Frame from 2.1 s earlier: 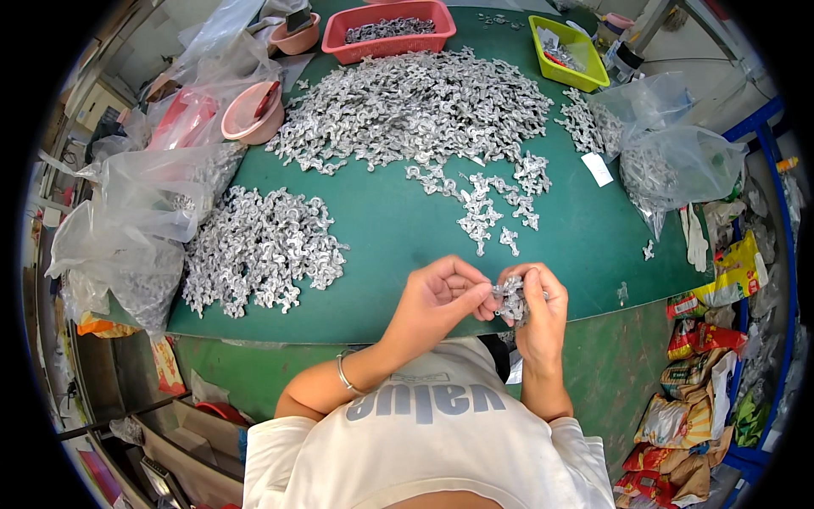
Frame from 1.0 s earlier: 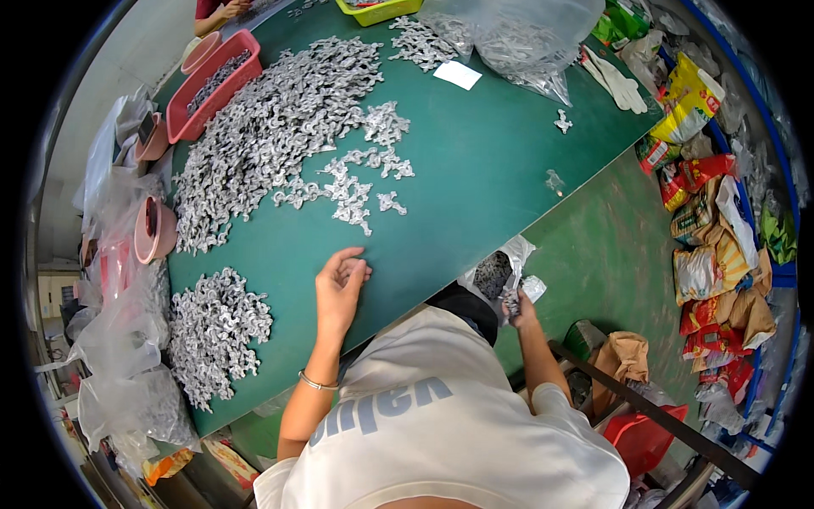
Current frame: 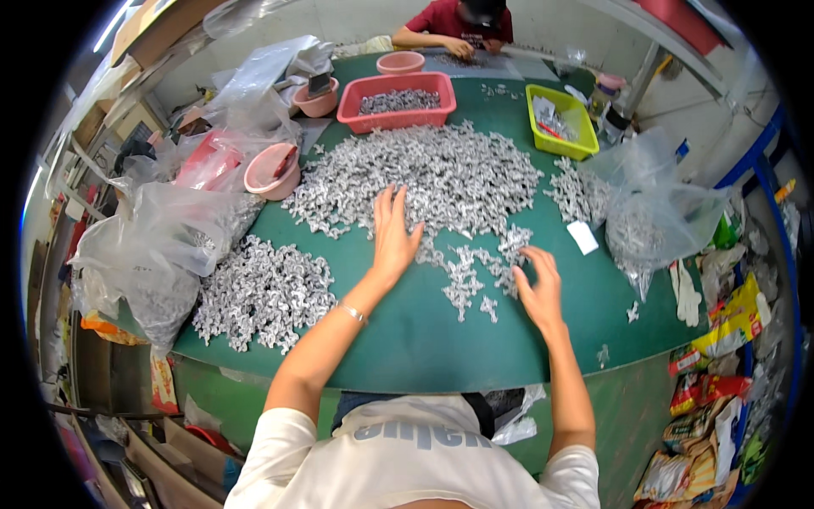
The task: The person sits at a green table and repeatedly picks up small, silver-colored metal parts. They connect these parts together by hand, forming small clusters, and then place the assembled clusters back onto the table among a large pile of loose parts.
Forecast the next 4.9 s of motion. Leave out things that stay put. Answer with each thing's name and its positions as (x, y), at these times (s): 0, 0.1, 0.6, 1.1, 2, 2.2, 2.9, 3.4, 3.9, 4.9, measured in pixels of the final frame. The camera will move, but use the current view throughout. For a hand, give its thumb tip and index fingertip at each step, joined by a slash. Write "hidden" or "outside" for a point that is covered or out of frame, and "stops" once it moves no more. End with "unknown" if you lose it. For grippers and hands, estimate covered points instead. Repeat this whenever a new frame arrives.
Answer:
left hand: (419, 225)/(406, 189) (417, 195)/(400, 159) (398, 153)/(383, 154) (403, 165)/(389, 155) (401, 187)/(401, 166) (400, 196)/(403, 172) (420, 245)/(434, 220) (371, 232)/(348, 207) (419, 266)/(407, 236) (422, 310)/(419, 282)
right hand: (522, 270)/(528, 254) (493, 228)/(502, 204) (419, 138)/(431, 125) (409, 151)/(417, 143) (423, 168)/(425, 157) (428, 176)/(426, 162) (446, 219)/(448, 213) (414, 212)/(416, 176) (442, 242)/(443, 231) (427, 136)/(433, 132)

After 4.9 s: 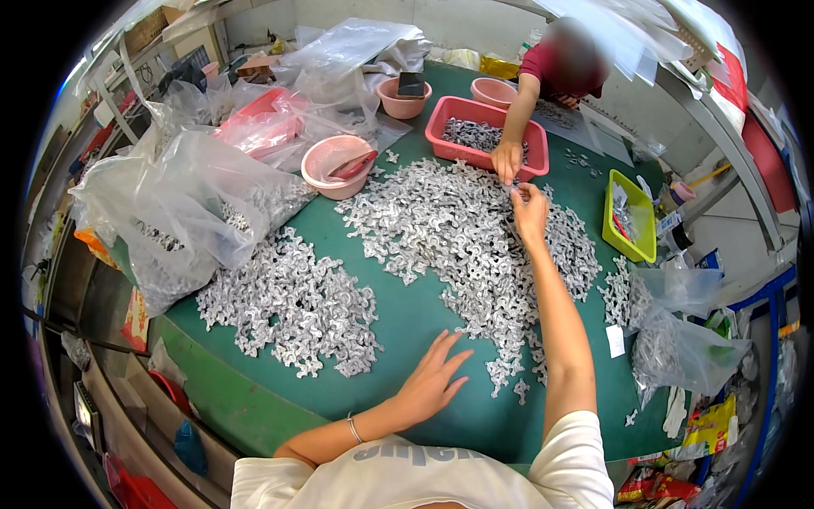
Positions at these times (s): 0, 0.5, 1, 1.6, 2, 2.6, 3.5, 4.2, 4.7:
small silver metal ring: (513, 190) (525, 189) (484, 343) (520, 437) (524, 451) (523, 452) (517, 446) stops
left hand: (465, 380)/(472, 353) (458, 378)/(466, 352) (465, 366)/(468, 332) (504, 438)/(514, 431) (508, 455)/(519, 443) (501, 459)/(518, 444) (499, 450)/(514, 437) (504, 463)/(514, 445) (499, 455)/(508, 445)
right hand: (512, 192)/(518, 189) (522, 188)/(524, 190) (495, 350)/(501, 341) (520, 435)/(530, 431) unknown

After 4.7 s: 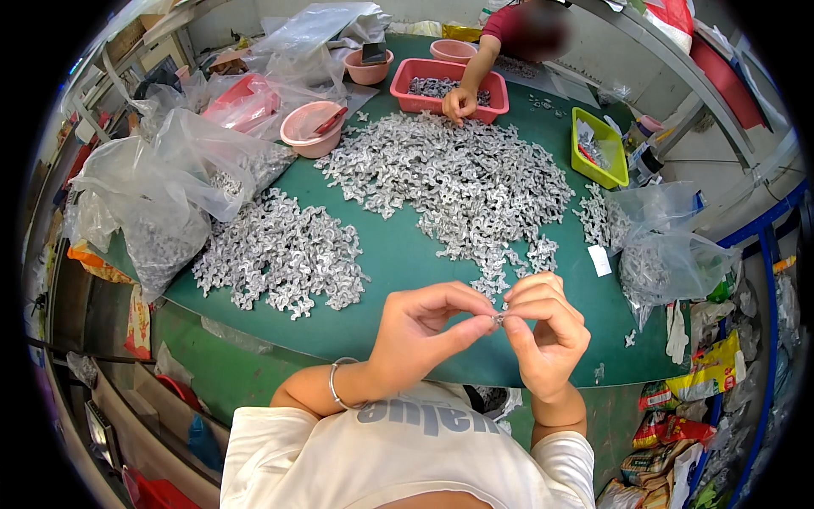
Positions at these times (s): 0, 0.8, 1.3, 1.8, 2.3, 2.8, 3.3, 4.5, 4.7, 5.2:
small silver metal ring: (499, 319) (501, 301) hidden hidden hidden hidden hidden hidden hidden hidden
left hand: (483, 326)/(490, 315) (485, 316)/(490, 302) (478, 157)/(478, 151) (457, 110)/(457, 102) (454, 106)/(452, 98) (451, 102)/(451, 95) (468, 266)/(472, 250) (372, 332)/(376, 320) (365, 334)/(370, 321) (361, 342)/(367, 331)
right hand: (499, 320)/(510, 316) (504, 308)/(515, 291) (515, 297)/(514, 289) (537, 352)/(541, 346) (535, 350)/(536, 345) (535, 351)/(536, 346) (529, 342)/(533, 336) (510, 259)/(522, 242) (504, 262)/(514, 246) (501, 274)/(510, 258)

